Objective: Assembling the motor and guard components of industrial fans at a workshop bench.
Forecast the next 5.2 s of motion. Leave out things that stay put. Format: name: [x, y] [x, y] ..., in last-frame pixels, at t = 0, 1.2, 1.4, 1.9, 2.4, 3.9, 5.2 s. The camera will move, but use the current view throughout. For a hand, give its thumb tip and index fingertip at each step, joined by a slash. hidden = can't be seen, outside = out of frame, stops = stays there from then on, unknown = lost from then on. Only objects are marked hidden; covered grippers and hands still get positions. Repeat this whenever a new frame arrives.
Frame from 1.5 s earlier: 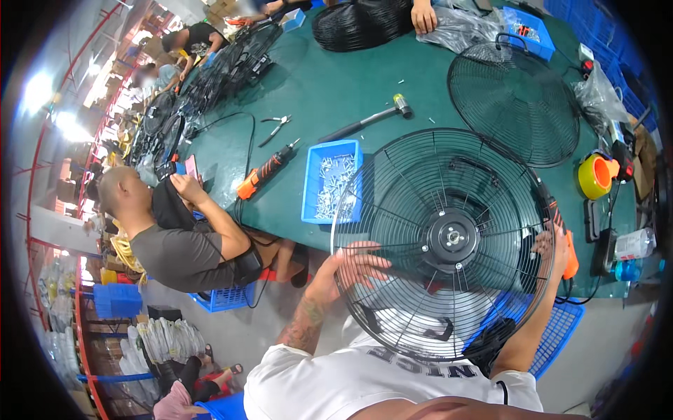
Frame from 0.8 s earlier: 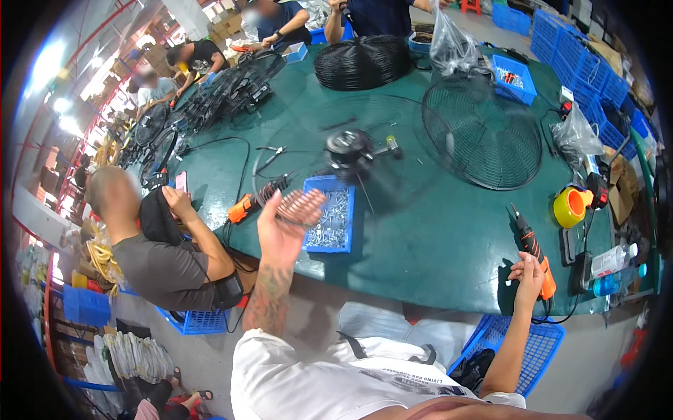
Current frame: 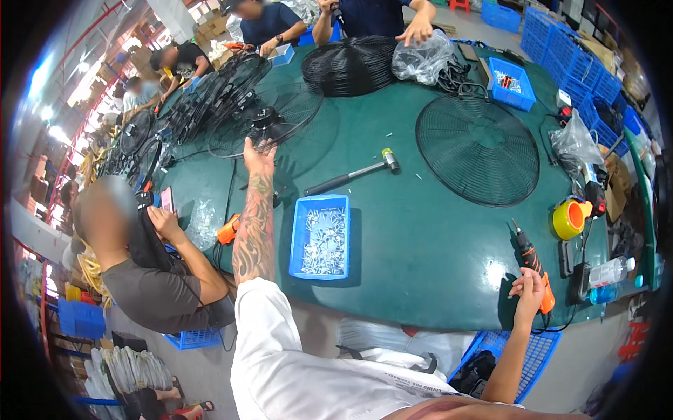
black fan motor with handle: hidden hidden hidden [467, 390] [447, 382] [478, 373] [444, 282]
left hand: [248, 138]/[261, 138] [313, 156]/[314, 146] [420, 304]/[435, 270] [486, 334]/[502, 316] [487, 325]/[502, 307] [439, 382]/[470, 333] [426, 314]/[417, 267]
right hand: [530, 272]/[522, 271] [525, 269]/[519, 267] [495, 294]/[494, 291] [469, 361]/[464, 360] [449, 383]/[450, 390] [490, 403]/[502, 387] [429, 306]/[459, 260]

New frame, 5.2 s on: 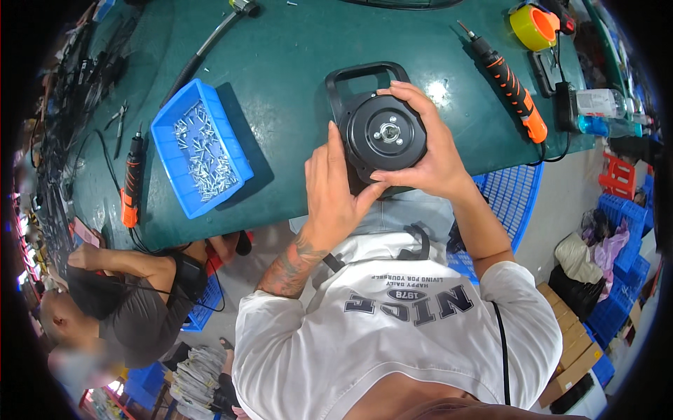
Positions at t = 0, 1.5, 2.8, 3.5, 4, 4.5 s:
round black wire fan guard: [405, 3] hidden [379, 138] [377, 138] [376, 140] [385, 130]
left hand: [380, 181]/[335, 125] [365, 174]/[317, 123] [217, 200]/[225, 168] [228, 203]/[223, 171] [231, 205]/[225, 175] [195, 172]/[190, 155]

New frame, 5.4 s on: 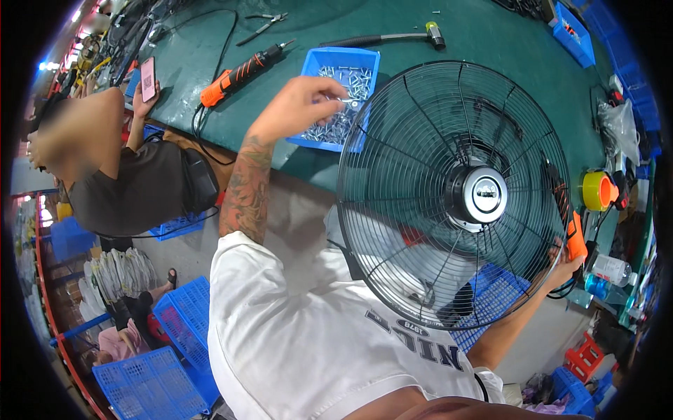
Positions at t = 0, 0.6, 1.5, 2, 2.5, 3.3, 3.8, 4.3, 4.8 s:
round black wire fan guard: [465, 195] [463, 194] [463, 192] [463, 192] [463, 192] [463, 192] [463, 192] [423, 189] [441, 197]
orange and black electric screwdriver: [565, 210] [565, 210] [579, 241] [604, 265] [613, 278] [579, 350] [605, 285] [570, 171] [577, 176]
small bunch of silver screws: [348, 102] [308, 95] [317, 93] [320, 85] [345, 95] [479, 269] hidden hidden hidden
left hand: [339, 107]/[343, 99] [312, 82]/[321, 84] [315, 77]/[331, 89] [315, 71]/[328, 84] [350, 74]/[366, 89] [466, 272]/[484, 265] [439, 173]/[439, 160] [340, 81]/[341, 85] [352, 101]/[355, 99]
right hand: [585, 258]/[573, 237] [582, 256]/[572, 238] [586, 278]/[581, 256] [608, 269]/[607, 243] [622, 268]/[620, 244] unknown

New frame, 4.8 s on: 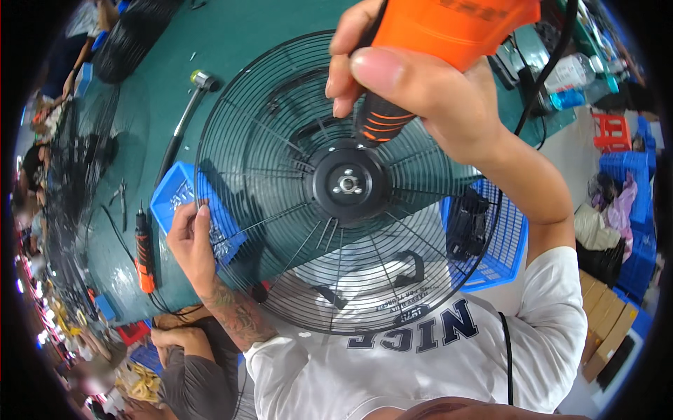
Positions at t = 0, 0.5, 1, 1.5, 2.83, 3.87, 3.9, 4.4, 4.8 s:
round black wire fan guard: [348, 184] [357, 180] [353, 181] [352, 180] [318, 214] [331, 194] [333, 193] [337, 187] [341, 187]
orange and black electric screwdriver: [426, 58] [399, 90] [386, 110] [384, 112] [359, 360] [257, 130] [255, 131] [260, 119] [242, 145]
left hand: [202, 209]/[203, 203] [212, 208]/[211, 205] [210, 203]/[210, 201] [212, 202]/[209, 199] [333, 253]/[323, 242] [191, 218]/[200, 207] [194, 214]/[203, 206] [197, 202]/[206, 199] [197, 204]/[209, 200]
right hand: [341, 64]/[348, 66] [467, 102]/[371, 64] [477, 174]/[371, 94] [453, 151]/[362, 93] unknown

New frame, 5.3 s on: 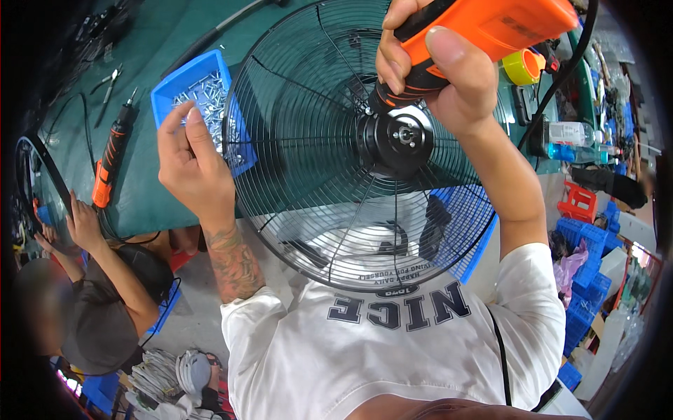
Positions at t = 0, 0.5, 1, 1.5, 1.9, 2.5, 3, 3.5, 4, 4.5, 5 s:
orange and black electric screwdriver: [463, 44] [572, 180] [534, 244] [516, 219] [495, 195] [485, 185] [484, 163] [472, 138] [576, 244] [585, 262] [596, 200]
small bunch of silver screws: [185, 121] [353, 165] [387, 198] [353, 177] [325, 160] [285, 138] hidden hidden hidden hidden hidden
left hand: [201, 112]/[194, 102] [351, 173]/[352, 158] [389, 208]/[379, 195] [378, 199]/[373, 172] [274, 151]/[289, 107] [293, 147]/[303, 116] [304, 151]/[321, 125] [349, 183]/[349, 170] [385, 203]/[394, 188] [387, 207]/[402, 193] [335, 160]/[336, 110]
right hand: [444, 36]/[395, 15] [648, 266]/[652, 177] [600, 331]/[613, 272] unknown

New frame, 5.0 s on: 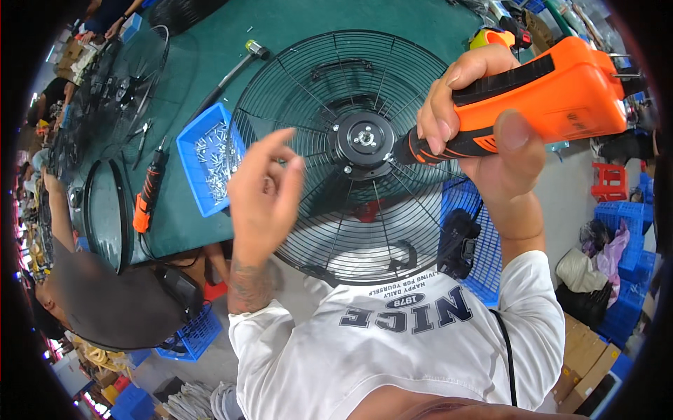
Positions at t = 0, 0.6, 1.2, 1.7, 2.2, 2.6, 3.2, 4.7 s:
orange and black electric screwdriver: [510, 108] [474, 117] [466, 109] [464, 118] [456, 116] [445, 121] [487, 90] [490, 89]
left hand: [305, 173]/[293, 134] [255, 164]/[260, 136] [255, 169]/[258, 146] [249, 172]/[252, 145] [250, 174]/[252, 144] [248, 174]/[251, 144] [247, 161]/[251, 133] [218, 156]/[212, 150]
right hand: [507, 124]/[443, 71] [498, 140]/[446, 99] [517, 113]/[450, 84] [504, 168]/[443, 116] [502, 171]/[432, 121] [449, 168]/[413, 116] [502, 119]/[434, 80] [504, 88]/[492, 89]

